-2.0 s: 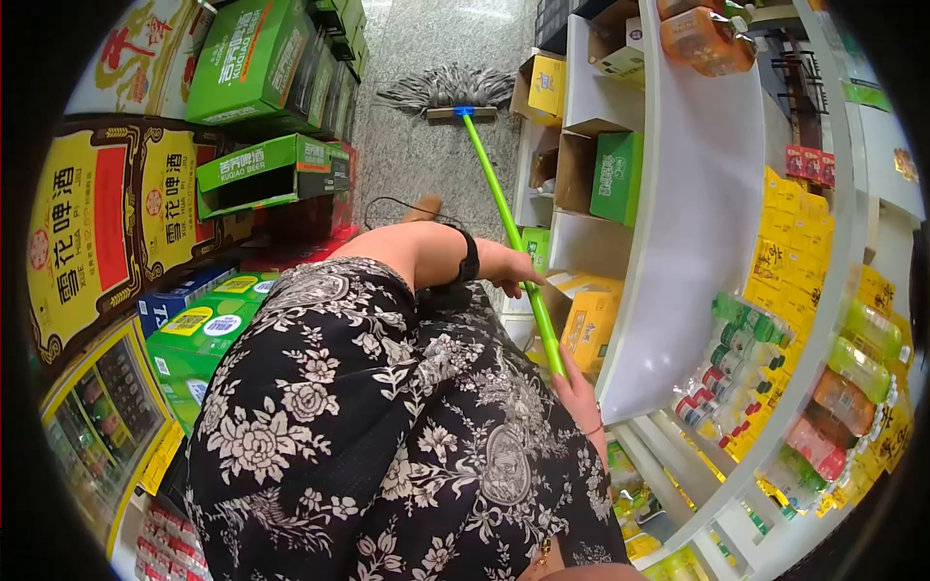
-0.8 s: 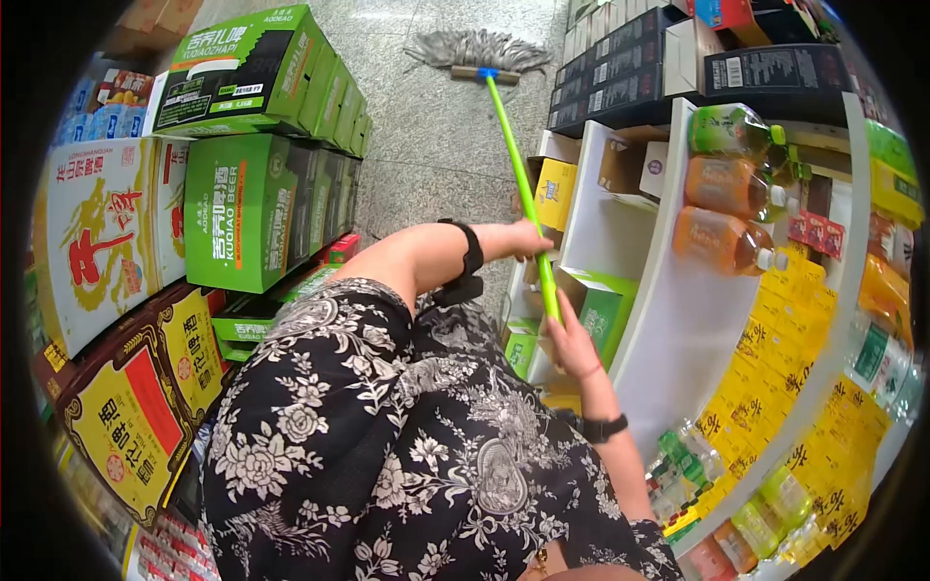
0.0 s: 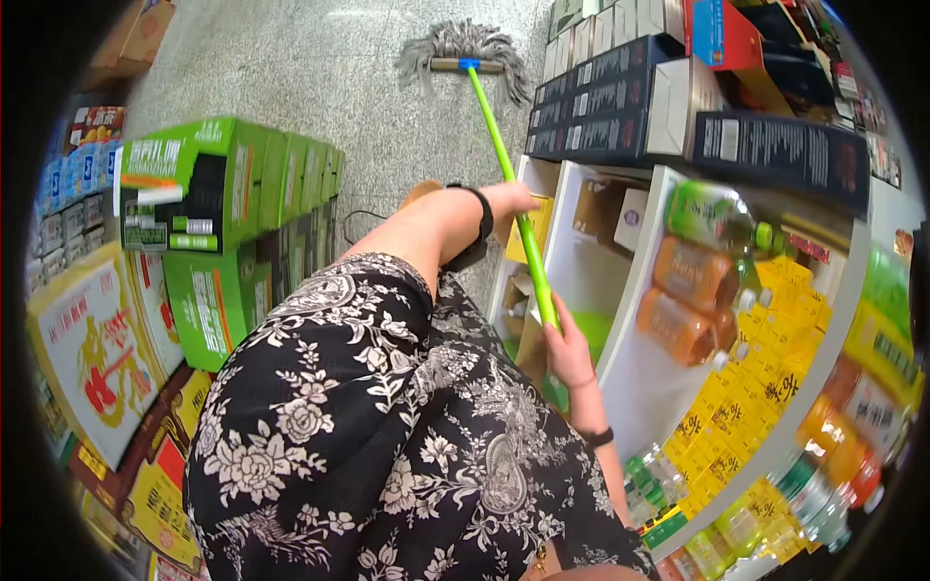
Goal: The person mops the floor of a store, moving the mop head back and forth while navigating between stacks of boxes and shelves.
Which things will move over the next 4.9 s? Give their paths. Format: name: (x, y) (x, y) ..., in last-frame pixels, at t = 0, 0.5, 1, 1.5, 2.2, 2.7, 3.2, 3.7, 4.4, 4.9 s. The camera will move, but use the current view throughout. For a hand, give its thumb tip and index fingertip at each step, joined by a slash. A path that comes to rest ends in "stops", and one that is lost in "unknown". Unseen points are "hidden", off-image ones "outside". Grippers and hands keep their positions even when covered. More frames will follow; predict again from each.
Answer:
string mop with green handle: (494, 131) outside (513, 81) (512, 16) outside outside outside (183, 27) outside (120, 81)
left hand: (543, 208)/(521, 210) (546, 60)/(533, 61) (554, 160)/(534, 168) (560, 98)/(537, 98) outside outside/(510, 4) outside (237, 3)/(243, 7) outside (155, 37)/(168, 29)
right hand: (546, 328)/(555, 299) (548, 91)/(556, 79) (581, 267)/(587, 235) (600, 165)/(604, 144) outside outside outside outside unknown

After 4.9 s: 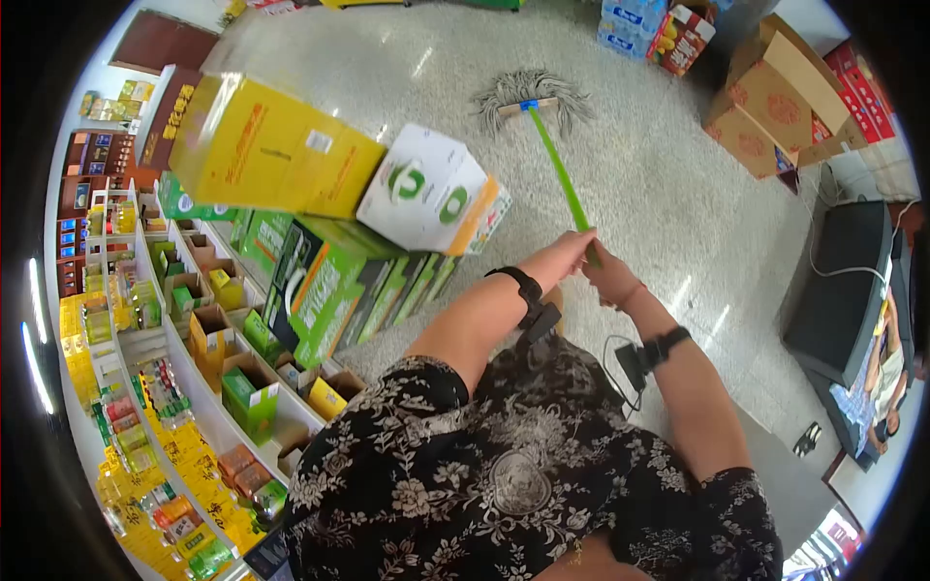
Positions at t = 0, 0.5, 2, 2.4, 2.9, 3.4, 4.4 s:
string mop with green handle: (559, 167) (526, 123) (558, 36) (597, 102) (664, 88) (620, 2) outside
left hand: (593, 230)/(594, 247) (542, 195)/(545, 206) (583, 96)/(578, 102) (641, 198)/(638, 201) (711, 126)/(700, 130) (673, 48)/(660, 46) outside
right hand: (588, 269)/(594, 239) (538, 216)/(538, 204) (550, 93)/(559, 104) (587, 171)/(598, 187) (670, 114)/(675, 137) (697, 33)/(673, 38) outside

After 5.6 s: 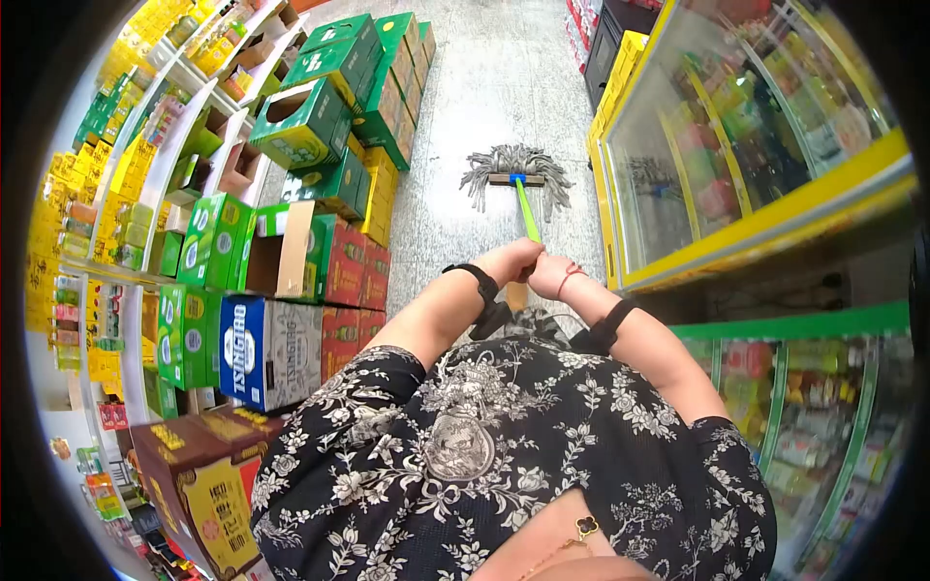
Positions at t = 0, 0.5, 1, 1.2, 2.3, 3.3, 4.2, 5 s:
string mop with green handle: (526, 211) (531, 75) (525, 15) (523, 2) outside outside outside outside
left hand: (544, 249)/(549, 257) (545, 101)/(549, 110) (542, 34)/(545, 40) (539, 20)/(542, 24) outside outside outside outside
right hand: (530, 275)/(537, 272) (538, 107)/(544, 110) (534, 29)/(538, 33) (536, 12)/(539, 16) outside outside outside outside

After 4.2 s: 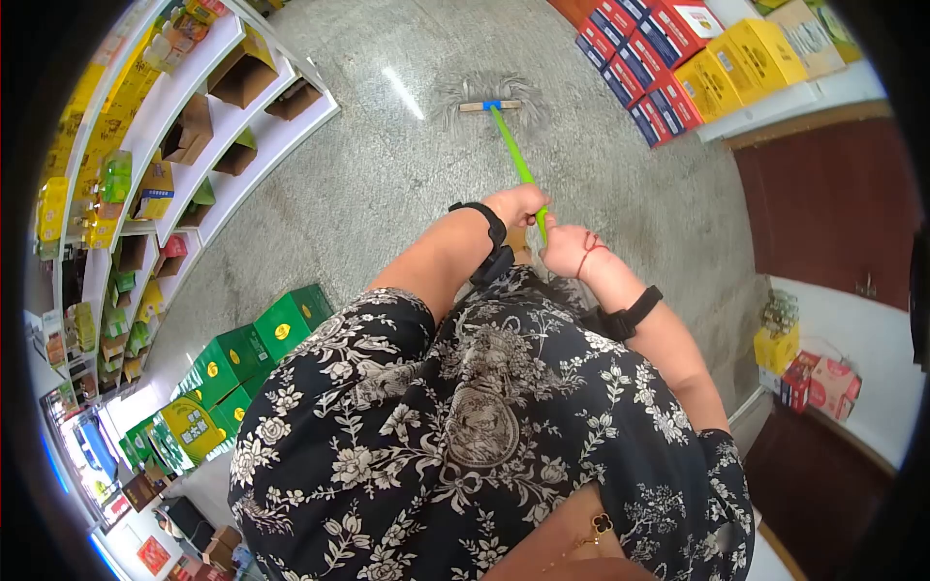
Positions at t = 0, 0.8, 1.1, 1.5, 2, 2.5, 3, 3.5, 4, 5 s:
string mop with green handle: (513, 147) outside outside outside outside outside outside outside outside (163, 43)
left hand: (551, 197)/(544, 208) (518, 16)/(518, 23) outside outside outside outside outside outside outside (179, 32)/(181, 31)
right hand: (552, 246)/(557, 218) (529, 17)/(527, 7) outside outside outside outside outside outside outside (170, 25)/(172, 27)

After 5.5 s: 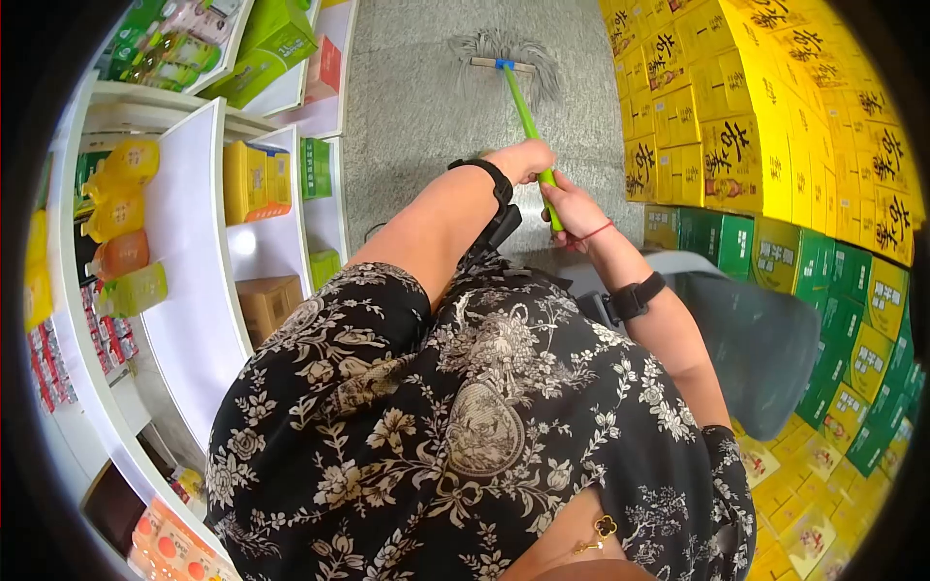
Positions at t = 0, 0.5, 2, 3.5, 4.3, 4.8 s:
string mop with green handle: (522, 106) outside outside hidden hidden hidden
left hand: (552, 159)/(547, 168) (565, 12)/(561, 19) outside unknown
right hand: (547, 186)/(546, 178) outside/(562, 1) outside unknown

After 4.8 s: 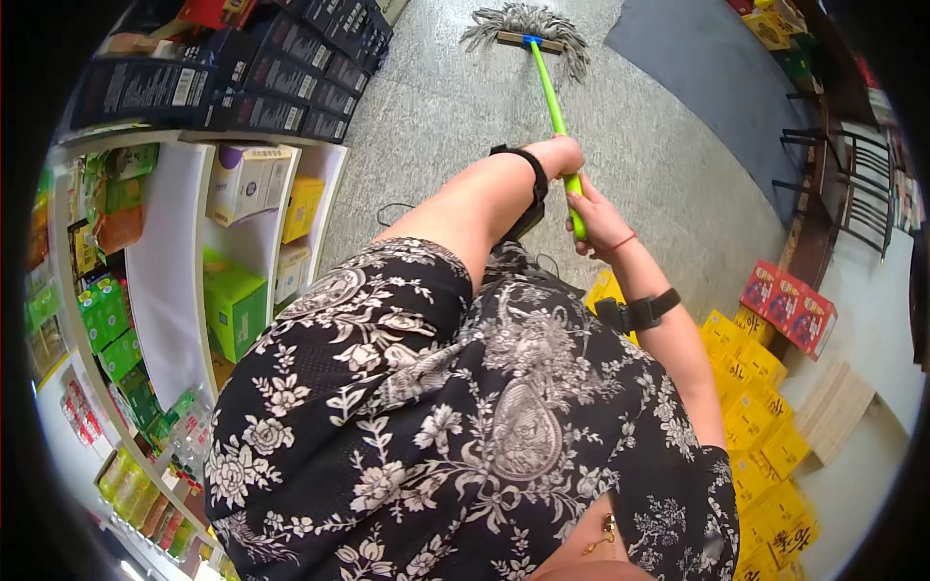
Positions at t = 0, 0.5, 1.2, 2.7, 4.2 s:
string mop with green handle: (549, 93) outside outside hidden hidden
left hand: (560, 175)/(553, 172) (633, 54)/(626, 54) outside unknown
right hand: (570, 194)/(569, 177) (662, 39)/(652, 33) outside unknown

